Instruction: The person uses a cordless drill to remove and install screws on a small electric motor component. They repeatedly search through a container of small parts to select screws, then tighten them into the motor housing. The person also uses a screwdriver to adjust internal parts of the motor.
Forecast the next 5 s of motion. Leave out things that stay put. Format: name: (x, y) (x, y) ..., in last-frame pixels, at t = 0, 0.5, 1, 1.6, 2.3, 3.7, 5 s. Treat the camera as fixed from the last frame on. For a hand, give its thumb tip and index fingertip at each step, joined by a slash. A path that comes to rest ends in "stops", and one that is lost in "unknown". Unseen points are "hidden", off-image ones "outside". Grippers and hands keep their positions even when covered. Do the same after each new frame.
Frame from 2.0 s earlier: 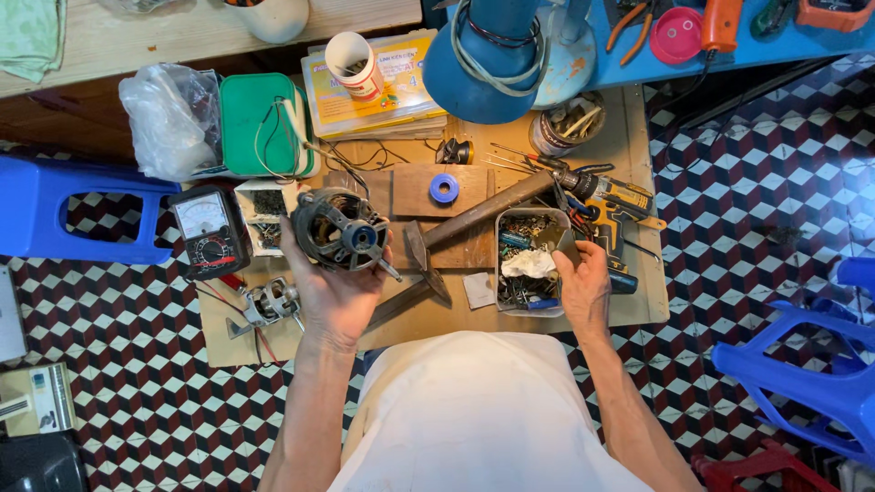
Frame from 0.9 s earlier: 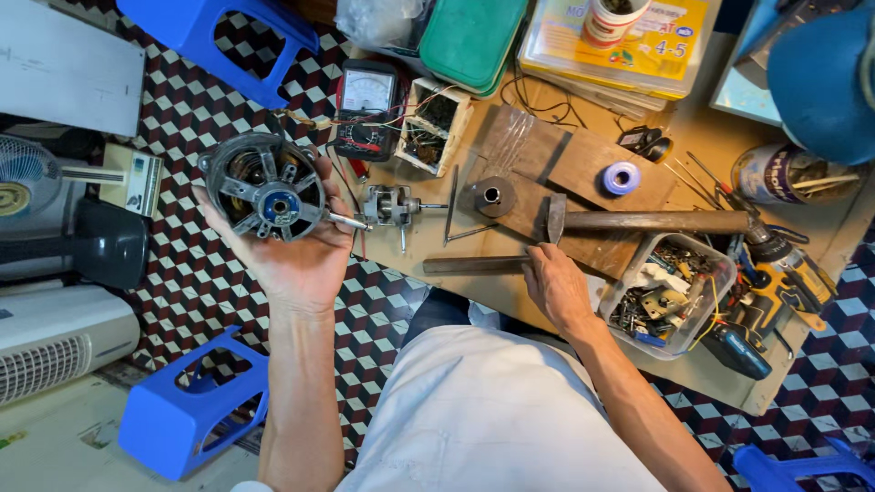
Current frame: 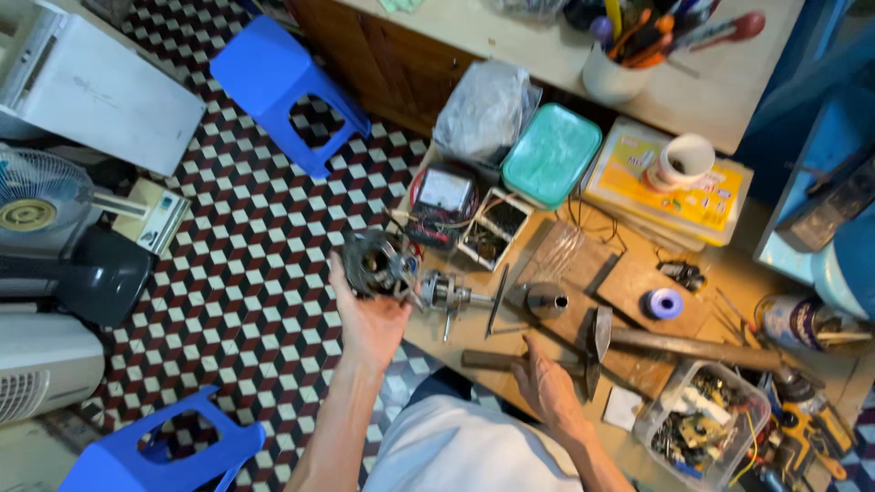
round electric motor housing: (379, 265) (482, 220) (590, 251) (592, 262) (661, 323) (650, 351) (642, 331)
long thin metal rod tool: hidden hidden hidden hidden hidden (743, 367) (722, 404)
clear plastic tub of small parts: (701, 424) (701, 424) (701, 424) (669, 418) (713, 468) (713, 484) (713, 484)
left hand: (331, 258)/(381, 247) (444, 208)/(471, 205) (560, 208)/(595, 238) (582, 228)/(593, 244) (657, 290)/(660, 305) (629, 317)/(645, 331) (614, 296)/(645, 324)
right hand: (517, 367)/(527, 334) (534, 352)/(549, 334) (647, 472)/(657, 472) (632, 452)/(628, 444) outside (752, 386)/(735, 375) (729, 420)/(730, 400)

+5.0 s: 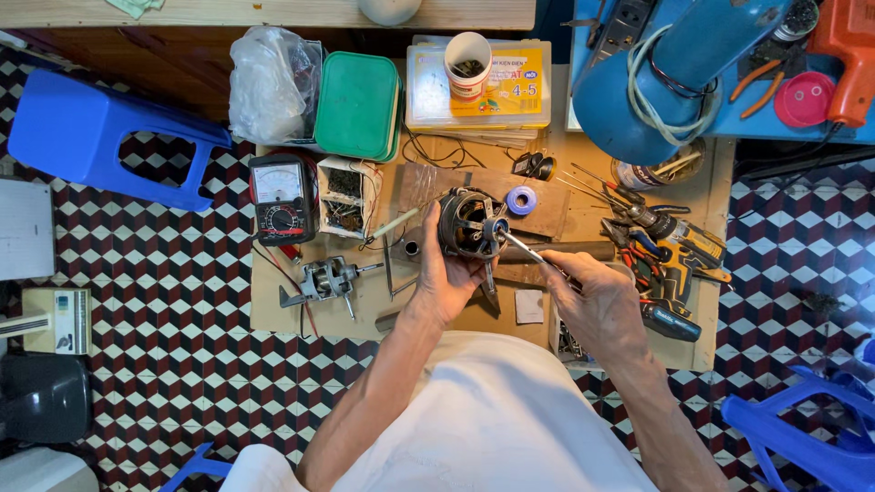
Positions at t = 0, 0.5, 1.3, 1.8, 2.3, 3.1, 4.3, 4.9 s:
round electric motor housing: (472, 224) (479, 223) (479, 229) (476, 232) (477, 229) (478, 228) (485, 219) (509, 222)
long thin metal rod tool: (539, 260) (534, 256) (515, 253) (545, 264) (546, 261) (550, 266) (560, 257) (564, 273)
left hand: (430, 205)/(476, 216) (445, 205)/(473, 217) (447, 212)/(473, 220) (443, 202)/(481, 223) (442, 203)/(480, 219) (445, 205)/(477, 217) (451, 198)/(484, 213) (484, 207)/(506, 215)
right hand: (545, 271)/(545, 253) (537, 267)/(550, 260) (522, 253)/(522, 270) (564, 284)/(577, 279) (574, 267)/(591, 304) (583, 285)/(594, 308) (599, 276)/(598, 303) (588, 282)/(581, 290)

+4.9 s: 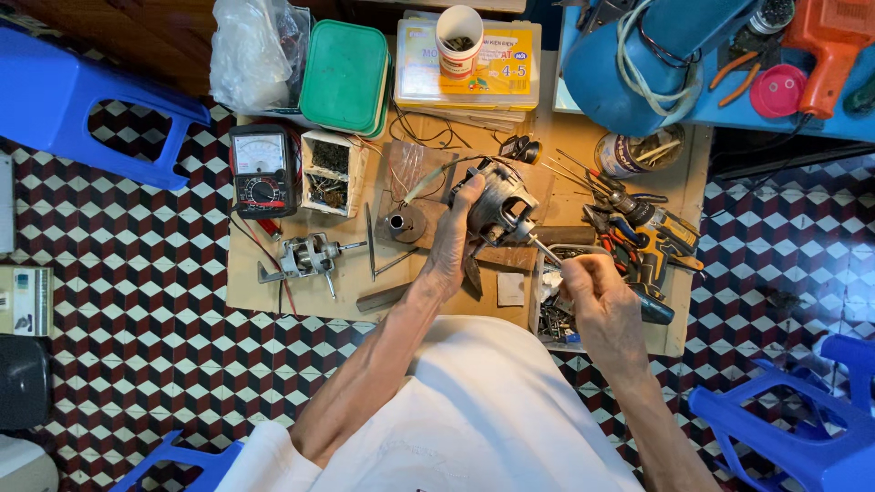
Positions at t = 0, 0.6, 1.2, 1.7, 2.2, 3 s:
round electric motor housing: (499, 202) (479, 193) (477, 188) (491, 200) (490, 201) (488, 208)
long thin metal rod tool: (551, 256) (549, 249) (590, 242) (554, 222) (548, 217) (542, 224)
left hand: (474, 185)/(495, 196) (446, 163)/(478, 175) (505, 217)/(468, 163) (509, 231)/(482, 166) (499, 234)/(485, 173) (489, 236)/(493, 182)
right hand: (575, 264)/(567, 274) (588, 266)/(585, 318) (651, 282)/(646, 281) (596, 240)/(595, 250) (576, 236)/(589, 231) (568, 247)/(566, 216)

